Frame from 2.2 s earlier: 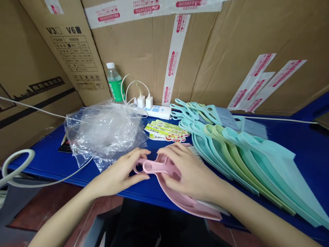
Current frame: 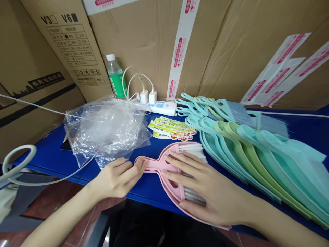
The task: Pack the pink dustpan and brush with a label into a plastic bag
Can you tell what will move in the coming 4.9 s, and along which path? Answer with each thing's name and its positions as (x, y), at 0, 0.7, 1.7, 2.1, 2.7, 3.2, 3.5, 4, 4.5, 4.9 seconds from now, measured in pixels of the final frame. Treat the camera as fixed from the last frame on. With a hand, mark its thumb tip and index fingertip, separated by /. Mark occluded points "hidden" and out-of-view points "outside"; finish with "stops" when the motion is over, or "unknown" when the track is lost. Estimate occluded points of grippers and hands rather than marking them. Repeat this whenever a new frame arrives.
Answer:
pink dustpan: (177, 183) (177, 182) (177, 182) (177, 182) (180, 181) (180, 182) (179, 183) (172, 176) (166, 174) (165, 175)
pink brush with white bristles: (181, 174) (180, 174) (180, 175) (180, 176) (183, 176) (183, 177) (183, 178) (175, 172) (169, 171) (168, 171)
left hand: (135, 170)/(145, 164) (141, 171)/(148, 166) (140, 169)/(146, 168) (141, 167)/(140, 169) (141, 162)/(138, 165) (147, 174)/(140, 173) (147, 163)/(143, 164) (142, 154)/(147, 156) (137, 156)/(143, 159) (136, 156)/(141, 159)
right hand: (179, 201)/(162, 175) (177, 204)/(158, 173) (176, 203)/(156, 176) (195, 164)/(183, 142) (211, 145)/(200, 132) (214, 142)/(203, 130) (229, 137)/(219, 122) (214, 139)/(201, 134) (163, 130)/(163, 125) (160, 127)/(160, 122)

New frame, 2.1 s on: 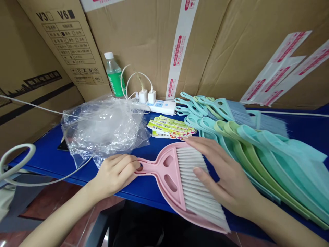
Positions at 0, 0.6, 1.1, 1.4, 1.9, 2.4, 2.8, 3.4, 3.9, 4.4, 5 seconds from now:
pink dustpan: (176, 183) (178, 182) (179, 182) (178, 184) (170, 176) (164, 174) (164, 175) (166, 174) (168, 173) stops
pink brush with white bristles: (179, 177) (181, 176) (182, 177) (181, 179) (174, 172) (167, 171) (167, 171) (169, 171) stops
yellow-green paper label: hidden hidden hidden hidden hidden hidden (172, 129) (194, 147) (193, 174) (192, 176) (190, 176)
left hand: (139, 168)/(139, 169) (140, 163)/(137, 165) (146, 175)/(139, 174) (146, 163)/(141, 164) (140, 154)/(146, 156) (136, 156)/(142, 159) (134, 156)/(140, 160) (135, 155)/(143, 157) (139, 154)/(147, 157) stops
right hand: (194, 165)/(182, 142) (211, 145)/(199, 132) (214, 142)/(202, 130) (229, 136)/(219, 122) (213, 139)/(201, 134) (162, 129)/(162, 125) (159, 127)/(159, 122) (189, 137)/(175, 136) (191, 173)/(175, 144) (189, 177)/(182, 157) (184, 174)/(177, 157)

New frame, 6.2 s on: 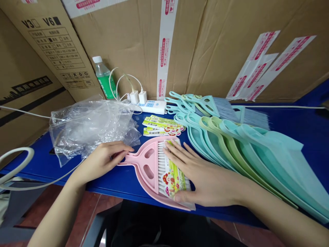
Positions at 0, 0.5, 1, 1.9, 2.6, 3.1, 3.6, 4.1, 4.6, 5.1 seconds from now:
pink dustpan: (155, 170) (154, 171) (154, 171) (155, 171) (160, 172) (165, 178) (172, 169) stops
pink brush with white bristles: (157, 167) (157, 168) (157, 168) (157, 168) (162, 168) (168, 171) (175, 165) stops
yellow-green paper label: (175, 169) (177, 173) (177, 173) (177, 173) (177, 173) (177, 173) (194, 169) (192, 164) (189, 165) (193, 174)
clear plastic bag: hidden hidden hidden hidden hidden hidden hidden (97, 133) (105, 128) (139, 130)
left hand: (128, 151)/(135, 154) (116, 144)/(123, 145) (120, 143)/(125, 144) (129, 154)/(130, 151) (141, 165)/(148, 158) (143, 161)/(151, 133) (151, 160)/(159, 133) (94, 139)/(98, 127) (116, 131)/(123, 129) (160, 149)/(167, 140)
right hand: (171, 200)/(162, 149) (196, 132)/(194, 139) (189, 137)/(185, 145) (187, 140)/(175, 136) (191, 139)/(178, 138) (197, 138)/(177, 134) (169, 192)/(155, 154) (167, 201)/(150, 156) (164, 187)/(152, 152) (170, 145)/(171, 115)

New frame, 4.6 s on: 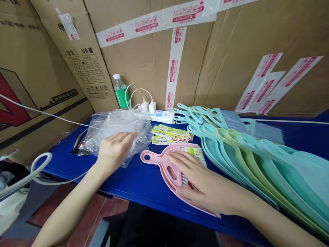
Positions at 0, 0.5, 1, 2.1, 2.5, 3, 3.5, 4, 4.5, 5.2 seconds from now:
yellow-green paper label: (196, 172) (199, 180) (199, 180) (200, 179) (200, 178) (200, 177) (200, 177) (195, 165) (196, 159) (201, 164)
clear plastic bag: (122, 133) (150, 137) (148, 136) (134, 143) (128, 144) (127, 145) (118, 151) (109, 156) (119, 156) (125, 154)
left hand: (131, 136)/(136, 135) (169, 155)/(175, 148) (151, 140)/(156, 144) (116, 118)/(128, 125) (147, 159)/(160, 158) (155, 158)/(155, 159) (137, 155)/(141, 158) (115, 164)/(117, 176) (133, 169)/(128, 178) (135, 165)/(145, 174)
right hand: (171, 191)/(161, 157) (178, 152)/(180, 125) (180, 156)/(167, 138) (171, 166)/(164, 155) (170, 164)/(158, 151) (175, 162)/(169, 164) (173, 165)/(170, 169) (154, 178)/(148, 157) (161, 159)/(151, 149) (161, 165)/(159, 168)

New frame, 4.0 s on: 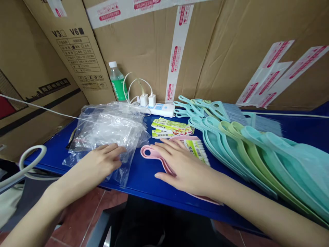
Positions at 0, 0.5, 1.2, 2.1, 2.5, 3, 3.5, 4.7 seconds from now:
pink dustpan: (178, 167) (186, 165) (185, 165) (186, 165) (186, 165) (188, 164) (186, 164) (177, 156)
pink brush with white bristles: (181, 162) (188, 159) (188, 160) (189, 161) (188, 161) (191, 160) (188, 161) (178, 152)
yellow-green paper label: (199, 159) (203, 153) (205, 158) (206, 158) (205, 158) (206, 158) (203, 154) (196, 156)
clear plastic bag: (107, 151) (118, 151) (124, 149) (126, 150) (127, 151) (133, 152) (130, 152) (124, 145)
left hand: (114, 160)/(116, 171) (133, 163)/(128, 174) (135, 160)/(146, 169) (144, 173)/(154, 171) (153, 175)/(149, 167) (152, 161)/(158, 165) (149, 162)/(164, 156) (155, 152)/(158, 142)
right hand: (155, 173)/(148, 151) (164, 153)/(153, 143) (162, 160)/(161, 162) (161, 159)/(162, 162) (165, 159)/(161, 162) (165, 159)/(157, 154) (177, 167)/(168, 160) (191, 151)/(194, 127)

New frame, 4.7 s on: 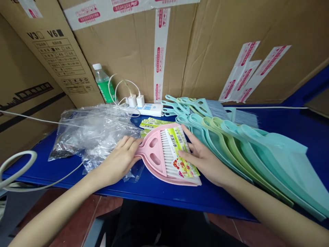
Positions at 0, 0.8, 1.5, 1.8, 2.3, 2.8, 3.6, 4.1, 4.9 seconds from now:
pink dustpan: (162, 154) (164, 155) (162, 153) (162, 156) (162, 151) (163, 151) (160, 155) (157, 155) (152, 154)
pink brush with white bristles: (164, 151) (166, 153) (163, 149) (163, 152) (164, 148) (165, 148) (162, 151) (159, 152) (154, 151)
yellow-green paper label: (181, 153) (182, 159) (180, 156) (179, 159) (181, 155) (182, 154) (179, 158) (175, 158) (169, 156)
clear plastic bag: (111, 148) (113, 147) (116, 152) (119, 152) (124, 153) (131, 154) (138, 160) (140, 160) (156, 158)
left hand: (142, 153)/(146, 143) (146, 159)/(149, 138) (140, 149)/(154, 137) (137, 147)/(151, 135) (114, 142)/(116, 138) (125, 144)/(123, 140) (135, 154)/(127, 148) (136, 154)/(120, 146) (132, 151)/(116, 145)
right hand: (175, 149)/(180, 125) (178, 150)/(170, 139) (178, 147)/(170, 138) (176, 151)/(167, 142) (179, 147)/(170, 137) (181, 146)/(172, 136) (178, 148)/(168, 140) (183, 141)/(179, 131) (187, 146)/(182, 131)

